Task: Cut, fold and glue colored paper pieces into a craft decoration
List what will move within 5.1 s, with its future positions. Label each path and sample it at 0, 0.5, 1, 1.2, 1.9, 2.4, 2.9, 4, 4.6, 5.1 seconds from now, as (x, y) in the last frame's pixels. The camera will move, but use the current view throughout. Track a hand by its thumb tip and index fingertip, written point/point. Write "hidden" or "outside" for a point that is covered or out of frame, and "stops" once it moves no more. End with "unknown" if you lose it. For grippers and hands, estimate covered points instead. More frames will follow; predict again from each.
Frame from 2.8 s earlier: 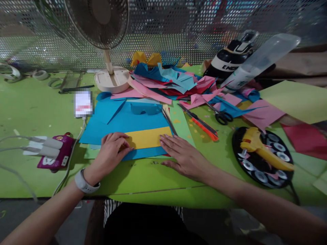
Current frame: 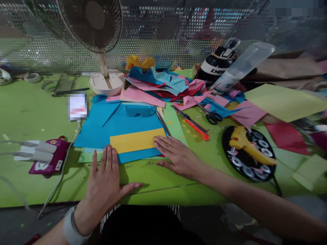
folded yellow paper sheet: (138, 141) (138, 139) (137, 140) (132, 141) (137, 139) (140, 138) (144, 139) (138, 142) (138, 142) (128, 136)
left hand: (140, 187)/(118, 146) (171, 186)/(147, 144) (146, 184)/(130, 147) (145, 183)/(130, 147) (146, 182)/(131, 145) (140, 177)/(129, 146) (150, 148)/(143, 152) (128, 151)/(112, 157) (112, 152)/(97, 161) (141, 146)/(141, 130)
right hand: (158, 164)/(152, 143) (156, 163)/(152, 144) (155, 142)/(158, 142) (132, 152)/(144, 156) (152, 150)/(167, 148) (161, 146)/(176, 146) (152, 154)/(166, 151) (154, 157)/(165, 153) (154, 157)/(166, 153) (153, 130)/(160, 133)

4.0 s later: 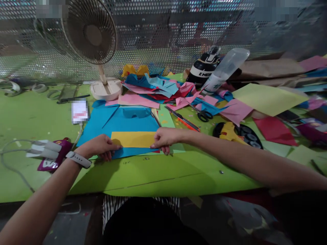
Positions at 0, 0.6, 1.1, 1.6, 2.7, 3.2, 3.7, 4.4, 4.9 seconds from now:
folded yellow paper sheet: (134, 140) (134, 140) (125, 135) stops
orange and black utility knife: (185, 121) (185, 121) (185, 121) (182, 118) (174, 130) (170, 136) (170, 136) (169, 138) (168, 139)
left hand: (125, 148)/(111, 155) (111, 150)/(98, 158) (137, 144)/(137, 130) (146, 162)/(147, 138) (147, 165)/(149, 138) stops
right hand: (149, 152)/(160, 149) (148, 153)/(160, 149) (147, 129)/(155, 131) (180, 121)/(183, 120) (186, 136)/(172, 128) (183, 141)/(169, 136) (185, 141)/(168, 137) (186, 145)/(166, 138) (181, 146)/(164, 139)

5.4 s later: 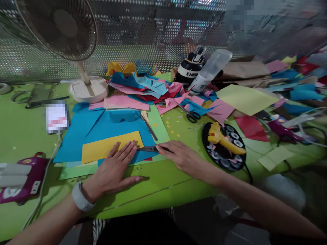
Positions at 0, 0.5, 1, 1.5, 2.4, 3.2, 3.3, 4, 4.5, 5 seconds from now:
orange and black utility knife: (158, 149) (156, 149) (154, 148) (153, 151) (148, 151) (143, 152) (142, 152) (145, 152) (141, 152) (138, 155)
left hand: (139, 180)/(140, 147) (133, 182)/(130, 148) (132, 181)/(131, 150) unknown
right hand: (175, 155)/(155, 148) (172, 154)/(155, 148) (170, 153)/(153, 146) (170, 155)/(150, 149) (166, 157)/(147, 152) (158, 157)/(141, 152) (157, 157)/(140, 152) (163, 157)/(144, 152) (157, 157)/(139, 153) (152, 158)/(136, 154)

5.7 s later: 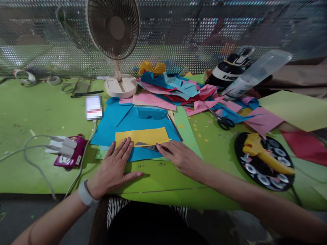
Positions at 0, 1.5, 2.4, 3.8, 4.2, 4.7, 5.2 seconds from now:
orange and black utility knife: (158, 148) (155, 149) (150, 148) (144, 150) (143, 151) (141, 150) (139, 149)
right hand: (173, 154)/(156, 147) (168, 154)/(152, 148) (164, 154)/(148, 147) (155, 155)/(140, 149) (153, 157)/(140, 150) (151, 155)/(137, 148) (147, 155)/(135, 150)

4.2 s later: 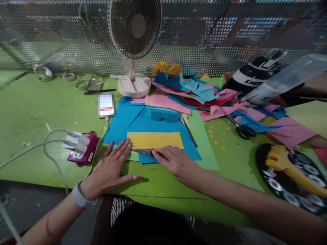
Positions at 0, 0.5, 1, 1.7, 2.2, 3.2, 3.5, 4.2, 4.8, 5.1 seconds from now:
folded yellow paper sheet: (155, 140) (155, 140) (155, 140) (155, 139) (163, 134) stops
orange and black utility knife: (154, 152) (151, 151) (149, 150) (155, 151) (162, 154) (161, 162) (199, 140) (216, 141) stops
black-handled scissors: (241, 129) (241, 129) (241, 129) (241, 129) (241, 129) (241, 129) (241, 129) (240, 122) (253, 128) (211, 134)
thin yellow paper strip: hidden hidden (160, 138) (160, 138) (182, 144) (176, 123) (148, 114) (152, 135) (153, 135) (151, 139)
left hand: (137, 178)/(135, 144) (135, 175)/(131, 140) (135, 175)/(131, 140) (134, 171)/(134, 141) (184, 140)/(159, 149) (195, 115)/(190, 122) (161, 103)/(164, 107) (168, 124)/(165, 131) (167, 130)/(164, 134) (164, 126)/(160, 135)
right hand: (165, 159)/(152, 152) (164, 158)/(149, 149) (159, 157)/(147, 151) (172, 158)/(155, 150) (170, 159)/(160, 150) (179, 168)/(167, 162) (213, 150)/(201, 141) (242, 127)/(241, 124) (254, 130)/(258, 131) (207, 136)/(207, 138)

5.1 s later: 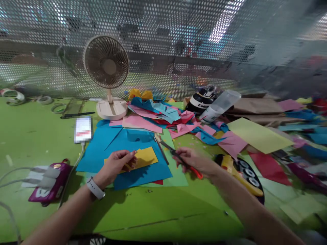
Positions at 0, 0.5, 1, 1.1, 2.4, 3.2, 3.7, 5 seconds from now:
black-handled scissors: (176, 155) (150, 161) (150, 162) (148, 163) (151, 171) (151, 166) (151, 167) (151, 169)
thin yellow paper strip: (128, 164) (119, 172) (122, 177) (121, 178) (135, 170) (129, 177) stops
left hand: (136, 152)/(135, 159) (134, 148)/(131, 153) (135, 150)/(134, 150) (133, 148)/(132, 150) (135, 148)/(137, 160) (134, 150)/(136, 156) stops
right hand: (173, 158)/(176, 158) (146, 160)/(151, 169) (145, 162)/(151, 170) (143, 163)/(151, 172) (146, 177)/(154, 176) (146, 169)/(154, 172) (146, 170)/(156, 173) (146, 173)/(154, 176)

